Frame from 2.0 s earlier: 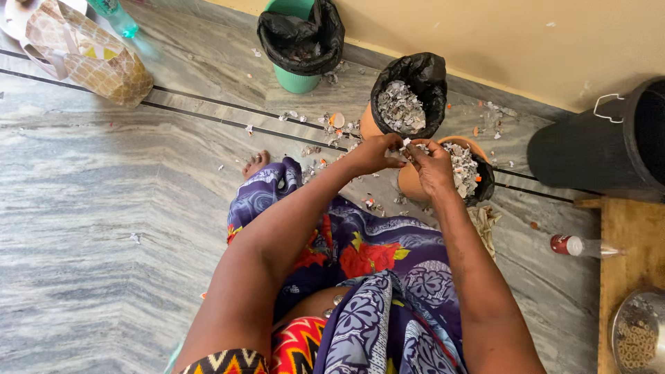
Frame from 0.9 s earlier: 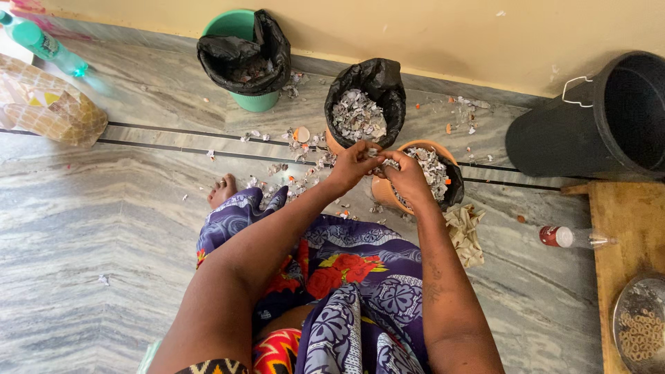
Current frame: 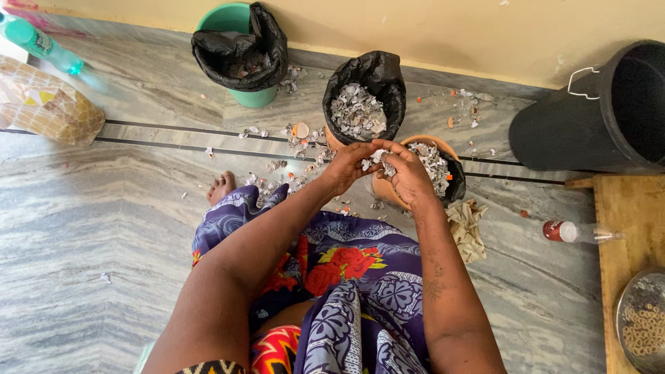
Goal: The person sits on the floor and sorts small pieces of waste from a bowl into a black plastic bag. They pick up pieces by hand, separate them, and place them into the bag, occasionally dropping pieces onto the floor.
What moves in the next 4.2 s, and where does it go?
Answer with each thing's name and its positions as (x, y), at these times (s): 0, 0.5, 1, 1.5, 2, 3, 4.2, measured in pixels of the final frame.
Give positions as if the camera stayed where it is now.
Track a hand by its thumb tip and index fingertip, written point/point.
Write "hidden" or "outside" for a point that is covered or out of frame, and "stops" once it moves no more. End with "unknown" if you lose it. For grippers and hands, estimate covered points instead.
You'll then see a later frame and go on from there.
left hand: (370, 145)/(374, 148) (375, 156)/(373, 146) (380, 156)/(378, 152) (374, 150)/(375, 146) (377, 155)/(379, 150) (351, 130)/(369, 141) (372, 159)/(374, 151)
right hand: (383, 154)/(375, 146) (388, 152)/(382, 147) (391, 150)/(387, 150) (392, 146)/(387, 149) (395, 145)/(391, 144) (377, 155)/(378, 149) (371, 169)/(370, 157)

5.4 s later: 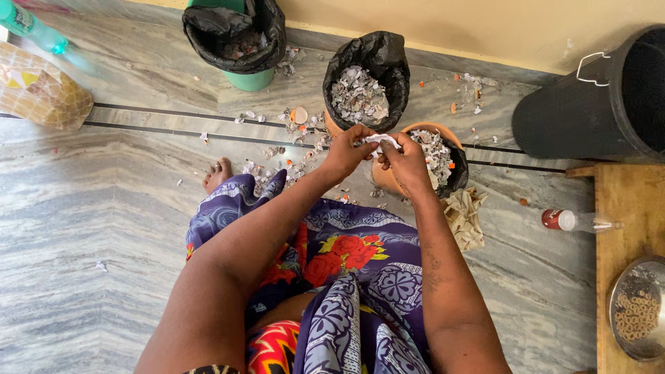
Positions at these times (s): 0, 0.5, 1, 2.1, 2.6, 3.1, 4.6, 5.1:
crumpled white paper piece: (381, 140) (377, 143) (372, 143) (412, 187) stops
small clump of paper scraps: hidden hidden hidden hidden (394, 155) (382, 156) (378, 147) (385, 147)
left hand: (376, 144)/(375, 137) (367, 142)/(374, 136) (372, 143)/(376, 145) (372, 142)/(379, 149) (384, 159)/(378, 144) (378, 164)/(383, 142) (366, 146)/(364, 144) (370, 144)/(375, 144)
right hand: (383, 142)/(379, 142) (368, 155)/(377, 137) (369, 153)/(370, 136) (436, 151)/(437, 154) (399, 130)/(387, 139) (394, 133)/(379, 137) (379, 149)/(378, 140) (380, 148)/(381, 141)

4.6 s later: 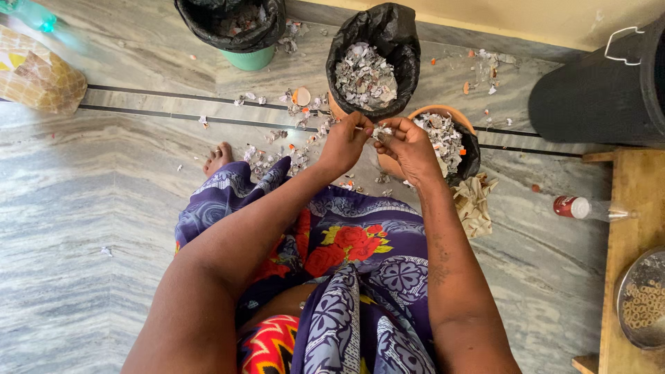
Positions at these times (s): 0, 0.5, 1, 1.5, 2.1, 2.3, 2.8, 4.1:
small clump of paper scraps: (381, 132) (388, 132) (477, 134) (449, 131) hidden hidden hidden hidden
left hand: (369, 131)/(366, 129) (372, 129)/(378, 129) (363, 123)/(367, 118) (360, 119)/(364, 115) (355, 116)/(357, 111) (350, 111)/(354, 106) (350, 112)/(357, 101) (333, 100)/(336, 94)
right hand: (382, 134)/(381, 125) (384, 133)/(384, 125) (471, 135)/(472, 128) (448, 134)/(450, 126) (362, 145)/(364, 136) (348, 159)/(350, 150) (336, 157)/(340, 149) (338, 147)/(341, 144)

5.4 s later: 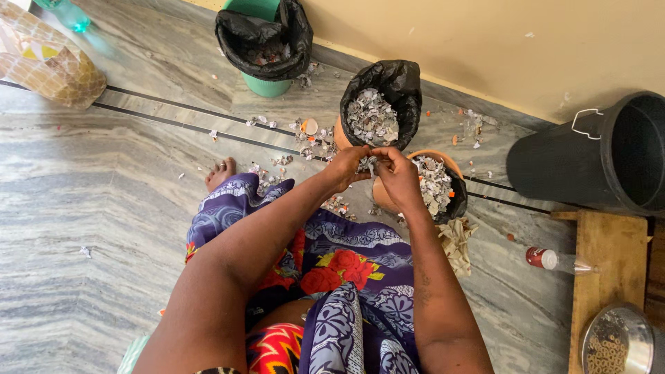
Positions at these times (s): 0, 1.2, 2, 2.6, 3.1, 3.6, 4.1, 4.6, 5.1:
small clump of paper scraps: (367, 164) (373, 155) (378, 155) (390, 155) (390, 157) (393, 160) (466, 175) hidden hidden
left hand: (365, 146)/(372, 153) (365, 138)/(376, 148) (371, 135)/(384, 148) (369, 134)/(382, 150) (367, 132)/(382, 149) (372, 137)/(388, 151) (371, 141)/(381, 155) (360, 145)/(364, 150) (355, 136)/(361, 141)
right hand: (378, 164)/(374, 151) (374, 160)/(375, 149) (373, 162)/(380, 149) (384, 159)/(385, 151) (385, 162)/(383, 148) (384, 161)/(386, 155) (458, 176)/(463, 168) (393, 176)/(392, 169) (337, 221)/(342, 226)

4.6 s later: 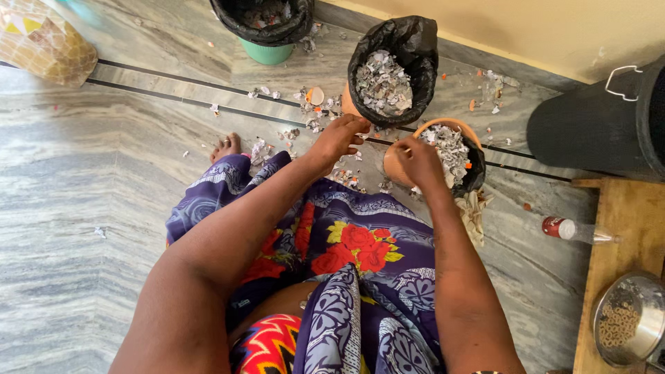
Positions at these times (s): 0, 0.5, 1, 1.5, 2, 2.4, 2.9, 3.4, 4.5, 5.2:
handful of shredded paper scraps: hidden (270, 149) (270, 149) (270, 149) (308, 160) (350, 172) (380, 173) (390, 158) (400, 149) (406, 144)
left hand: (362, 121)/(367, 126) (357, 112)/(363, 116) (361, 109)/(373, 114) (361, 103)/(374, 103) (360, 109)/(373, 113) (374, 121)/(371, 122) (386, 129)/(394, 145) (384, 120)/(394, 135) (396, 121)/(400, 136) (396, 130)/(395, 129)
right hand: (398, 153)/(398, 146) (341, 201)/(346, 205) (342, 179)/(344, 180) (289, 156)/(289, 153) (325, 179)/(322, 175) (345, 175)/(345, 165) (376, 172)/(379, 151) (384, 169)/(385, 135) (406, 152)/(409, 126) (413, 148)/(410, 127)

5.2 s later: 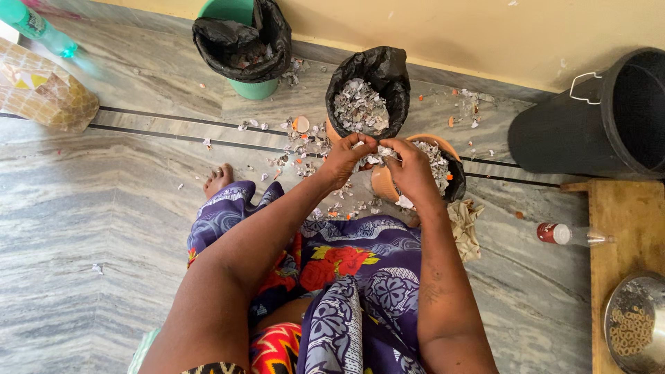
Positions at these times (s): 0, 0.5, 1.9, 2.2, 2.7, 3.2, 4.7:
handful of shredded paper scraps: (376, 155) (378, 146) (386, 149) (383, 150) (377, 153) (383, 148) (415, 155)
left hand: (373, 143)/(373, 143) (380, 150)/(377, 146) (374, 145)/(376, 136) (376, 145)/(378, 137) (376, 141)/(380, 136) (364, 131)/(370, 129) (374, 141)/(378, 146)
right hand: (388, 158)/(383, 139) (387, 145)/(385, 133) (390, 147)/(389, 139) (391, 148)/(388, 139) (384, 149)/(381, 140) (385, 148)/(384, 137) (405, 156)/(414, 144)

